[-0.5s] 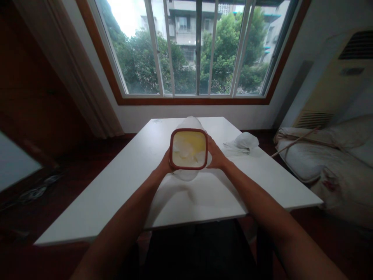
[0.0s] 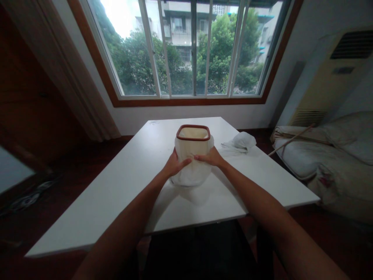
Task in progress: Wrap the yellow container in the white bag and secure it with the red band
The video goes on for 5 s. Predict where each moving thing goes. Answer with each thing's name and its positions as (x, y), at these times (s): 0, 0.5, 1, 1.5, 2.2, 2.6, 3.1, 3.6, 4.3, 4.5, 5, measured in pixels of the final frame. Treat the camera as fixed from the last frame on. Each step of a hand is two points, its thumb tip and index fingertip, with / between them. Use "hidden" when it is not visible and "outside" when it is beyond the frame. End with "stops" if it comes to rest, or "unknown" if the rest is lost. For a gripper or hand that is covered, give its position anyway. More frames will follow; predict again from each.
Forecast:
red rectangular band: (194, 132) (223, 116) (226, 121) (226, 122) (226, 122) (226, 122) (226, 122) (227, 122) (191, 141) (188, 144) (189, 143)
yellow plastic container: (193, 150) (221, 129) (225, 132) (225, 133) (225, 133) (225, 133) (225, 133) (225, 134) (185, 142) (183, 147) (183, 148)
white plastic bag: (192, 166) (212, 139) (216, 138) (218, 139) (218, 139) (218, 139) (218, 139) (217, 138) (171, 140) (170, 147) (170, 148)
left hand: (191, 160)/(184, 145) (189, 162)/(189, 156) (192, 166)/(191, 162) (187, 160)/(185, 155) (184, 163)/(178, 156) (184, 163)/(178, 156) (187, 165)/(182, 157) (190, 170)/(191, 163) (188, 161)/(168, 134) (187, 168)/(173, 137) (189, 161)/(174, 136)
right hand: (194, 157)/(197, 138) (216, 130)/(237, 122) (218, 134)/(238, 127) (204, 147)/(211, 136) (198, 160)/(204, 153) (199, 160)/(203, 152) (198, 162)/(201, 157) (220, 128)/(222, 125) (203, 154)/(200, 154) (200, 157)/(200, 158) (195, 156)/(193, 156)

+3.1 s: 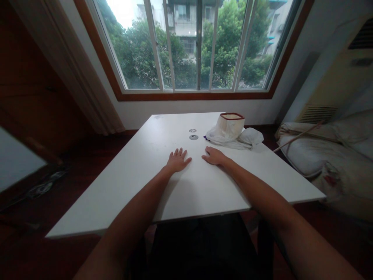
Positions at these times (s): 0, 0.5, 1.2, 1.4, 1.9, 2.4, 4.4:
red rectangular band: (232, 117) (233, 117) (197, 135) (194, 138) (195, 136) (226, 111) (149, 150)
yellow plastic container: (231, 128) (230, 129) (190, 136) (188, 141) (188, 142) (190, 140) (196, 142)
white plastic bag: (223, 134) (222, 134) (176, 133) (175, 141) (175, 141) (188, 146) (194, 146)
left hand: (191, 159)/(186, 151) (195, 164)/(195, 157) (192, 155)/(173, 128) (192, 162)/(178, 131) (193, 155)/(179, 130) (192, 151)/(172, 130) (150, 148)/(142, 150)
right hand: (202, 156)/(205, 152) (225, 123)/(227, 119) (208, 148)/(205, 149) (205, 152)/(204, 152) (200, 150)/(198, 150) (225, 128)/(224, 128) (215, 150)/(216, 137)

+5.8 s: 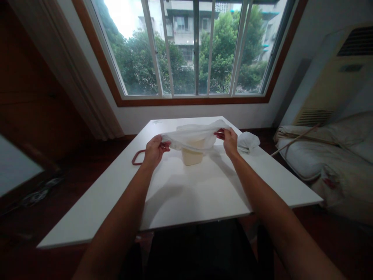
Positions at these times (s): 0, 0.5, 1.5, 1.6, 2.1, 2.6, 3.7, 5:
yellow plastic container: (192, 149) (192, 149) (191, 146) (190, 147) (188, 147) (183, 139) stops
white plastic bag: (193, 137) (185, 120) (137, 153) stops
white plastic bag with contents: (248, 142) (248, 142) (248, 142) (248, 142) (248, 142) (248, 142) (200, 161) (190, 160)
left hand: (161, 133)/(164, 139) (192, 125)/(185, 114) (154, 142)/(141, 140) (157, 146)/(148, 142) (161, 144)/(156, 144) (194, 159)/(194, 160) (188, 156)/(187, 156) (187, 152)/(186, 155)
right hand: (225, 125)/(221, 129) (188, 121)/(185, 123) (199, 145)/(198, 137) (199, 146)/(198, 137) (197, 148)/(196, 135) (200, 146)/(201, 133) (209, 156)/(203, 153) (200, 154)/(196, 150)

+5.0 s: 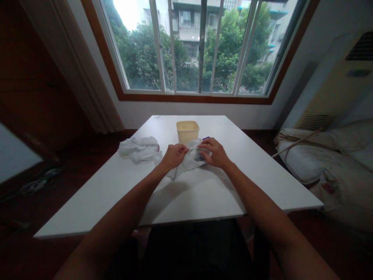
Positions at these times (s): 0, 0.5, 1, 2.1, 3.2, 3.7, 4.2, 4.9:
white plastic bag with contents: (192, 157) (192, 156) (192, 156) (190, 164) (189, 158) (185, 163) (189, 162) (185, 162)
left hand: (188, 149)/(187, 152) (189, 150)/(189, 151) (190, 153)/(192, 147) (194, 151)/(192, 149) (190, 150)/(189, 149) (186, 149)/(184, 152) (191, 152)/(191, 151) (168, 142)/(175, 138)
right hand: (202, 152)/(197, 147) (203, 150)/(200, 150) (197, 153)/(198, 155) (197, 152)/(195, 152) (202, 147)/(201, 149) (202, 149)/(200, 150) (198, 152)/(194, 147) (199, 156)/(199, 158)

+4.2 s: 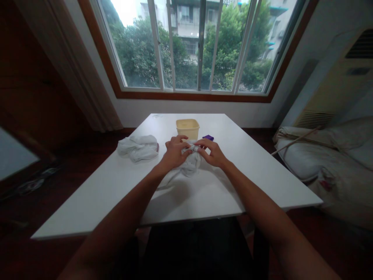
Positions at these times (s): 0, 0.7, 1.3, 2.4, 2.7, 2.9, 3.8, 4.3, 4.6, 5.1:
white plastic bag with contents: (189, 161) (185, 162) (189, 163) (190, 161) (195, 168) (194, 162) (194, 168) (192, 154) (188, 153) (207, 148)
left hand: (191, 151)/(191, 150) (168, 140)/(175, 136) (193, 151)/(191, 153) (184, 143)/(182, 144) (193, 151)/(193, 147) (187, 145)/(186, 146) (190, 150)/(192, 147) (177, 144)/(179, 144) (174, 143)/(176, 141) (167, 134)/(163, 132)
right hand: (198, 150)/(194, 146) (199, 155)/(199, 156) (198, 151)/(201, 153) (204, 145)/(205, 147) (201, 145)/(202, 147) (205, 143)/(205, 146) (196, 156)/(197, 150) (220, 134)/(216, 139) (206, 152)/(209, 151) (236, 128)/(233, 130)

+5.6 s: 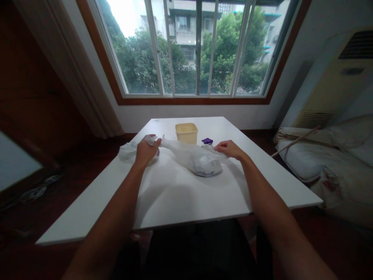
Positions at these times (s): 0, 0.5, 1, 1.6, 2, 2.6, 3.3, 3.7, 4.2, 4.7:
yellow plastic container: (186, 135) (186, 135) (186, 135) (186, 135) (186, 135) (183, 154) (185, 150) stops
white plastic bag with contents: (199, 159) (202, 159) (196, 157) (186, 116) (180, 120) (176, 131) (178, 137) (184, 142) (186, 150) (186, 148)
left hand: (161, 140)/(156, 138) (186, 166)/(186, 164) (183, 147)/(182, 138) (174, 147)/(171, 140) (176, 149)/(173, 142) (183, 151)/(169, 133) (148, 129)/(147, 129) (166, 134)/(165, 125) (167, 145)/(167, 149) (152, 137)/(156, 138)
right hand: (215, 146)/(218, 148) (211, 141)/(211, 143) (193, 142)/(191, 142) (182, 115)/(182, 112) (180, 127)/(180, 127) (178, 142)/(175, 138) (207, 139)/(205, 142) (208, 144)/(202, 146) (199, 139)/(198, 142) (201, 132)/(207, 140)

